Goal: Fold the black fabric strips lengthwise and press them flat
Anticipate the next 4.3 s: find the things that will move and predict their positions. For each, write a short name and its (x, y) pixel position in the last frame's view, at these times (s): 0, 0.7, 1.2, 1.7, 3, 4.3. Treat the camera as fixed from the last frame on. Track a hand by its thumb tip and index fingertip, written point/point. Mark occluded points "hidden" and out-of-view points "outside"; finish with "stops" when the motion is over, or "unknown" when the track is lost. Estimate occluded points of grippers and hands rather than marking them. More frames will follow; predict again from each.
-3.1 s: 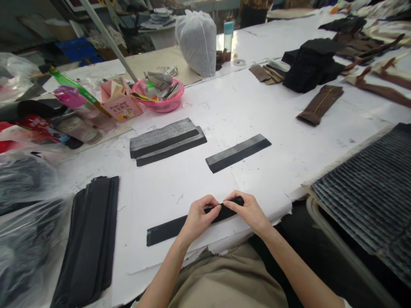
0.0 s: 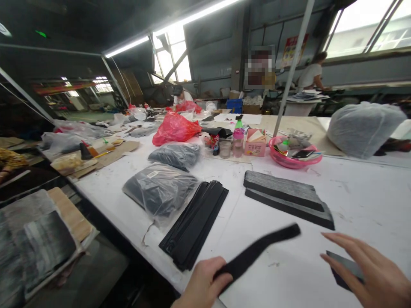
folded black fabric strip: (256, 250) (199, 218) stops
wide black and grey fabric strip: (288, 210) (288, 210) (288, 210) (286, 206) (282, 197) outside
left hand: (228, 278)/(228, 278) (189, 238)/(184, 229) unknown
right hand: (324, 264)/(321, 239) (295, 253)/(288, 247) (268, 211)/(266, 206) (269, 202)/(266, 204) (283, 200)/(278, 200) outside

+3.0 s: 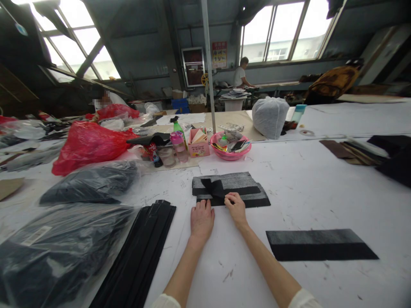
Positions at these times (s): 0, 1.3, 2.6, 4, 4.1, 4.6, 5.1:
wide black and grey fabric strip: (226, 194) outside outside outside stops
black and grey fabric strip: (320, 245) (320, 245) (313, 248) outside outside outside outside
left hand: (212, 210)/(210, 200) (192, 288)/(193, 275) outside (269, 273)/(276, 261) (271, 274)/(274, 262) outside outside
right hand: (228, 196)/(225, 198) outside (293, 258)/(287, 255) unknown

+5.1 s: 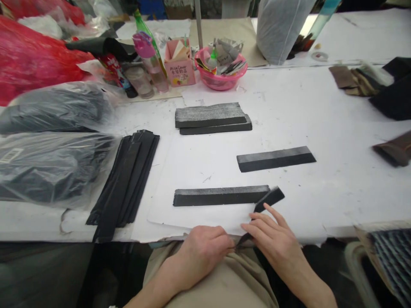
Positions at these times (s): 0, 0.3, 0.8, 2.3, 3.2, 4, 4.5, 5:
black and grey fabric strip: (256, 214) (233, 219) (220, 200) (221, 197) stops
left hand: (228, 245)/(232, 251) (194, 221)/(188, 227) (179, 201)/(168, 209) (181, 199)/(177, 203) stops
right hand: (253, 231)/(242, 227) (279, 217)/(279, 213) (261, 199)/(267, 209) (263, 195)/(271, 205) (262, 195)/(270, 205) (264, 194)/(269, 203) (264, 195)/(268, 202) (259, 191)/(263, 187)

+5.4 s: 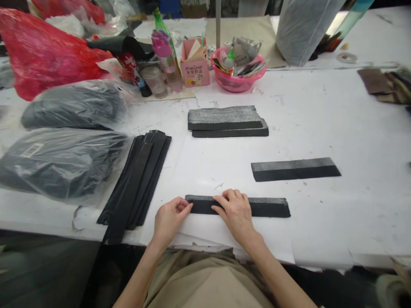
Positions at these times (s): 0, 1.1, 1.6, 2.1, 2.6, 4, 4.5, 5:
left hand: (191, 204)/(187, 209) (184, 203)/(187, 200) (192, 211)/(196, 205) (193, 211)/(196, 207) (191, 200)/(196, 196) (197, 183)/(201, 180) stops
right hand: (214, 206)/(214, 199) (214, 205)/(215, 197) (215, 205)/(215, 198) (225, 203)/(222, 200) (239, 216)/(231, 209) (207, 187)/(209, 184) (207, 188)/(205, 183) (207, 188)/(204, 182)

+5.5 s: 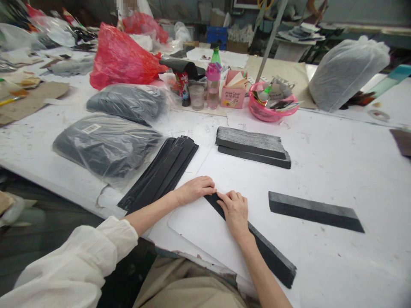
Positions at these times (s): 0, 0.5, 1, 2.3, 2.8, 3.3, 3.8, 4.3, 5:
wide black and grey fabric strip: (246, 224) (242, 220) (241, 221) (238, 216) (237, 216) (236, 215) (235, 216) (229, 210) (229, 213)
black and grey fabric strip: (244, 229) (240, 225) (239, 226) (236, 220) (235, 220) (235, 219) (233, 220) (228, 214) (227, 216)
right hand: (219, 201)/(217, 194) (216, 196)/(216, 193) (219, 198)/(219, 195) (218, 196)/(219, 194) (222, 200)/(222, 198) (223, 201)/(224, 200) (224, 202)/(224, 202) (222, 198)/(222, 198) (225, 203)/(224, 202)

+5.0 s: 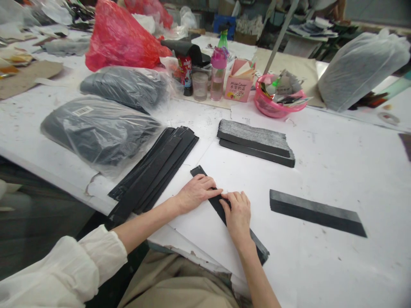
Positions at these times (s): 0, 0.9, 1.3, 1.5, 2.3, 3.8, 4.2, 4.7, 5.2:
wide black and grey fabric strip: (227, 209) (226, 205) (226, 206) (224, 203) (223, 202) (221, 200) (220, 199) (218, 196) (218, 194)
black and grey fabric strip: (225, 212) (224, 209) (224, 210) (222, 207) (222, 206) (219, 202) (219, 201) (217, 199) (216, 196)
left hand: (213, 194)/(222, 190) (215, 196)/(222, 192) (214, 198)/(224, 194) (213, 196)/(223, 193) (215, 198)/(224, 195) (218, 199)/(227, 197) (220, 201)/(228, 198) (219, 200)/(228, 199) (221, 202)/(230, 200)
right hand: (223, 198)/(222, 197) (224, 198)/(223, 198) (226, 201)/(225, 201) (224, 198)/(223, 197) (226, 202)/(225, 200) (230, 205)/(229, 204) (230, 203)/(228, 204) (231, 205)/(229, 204) (233, 208)/(231, 207)

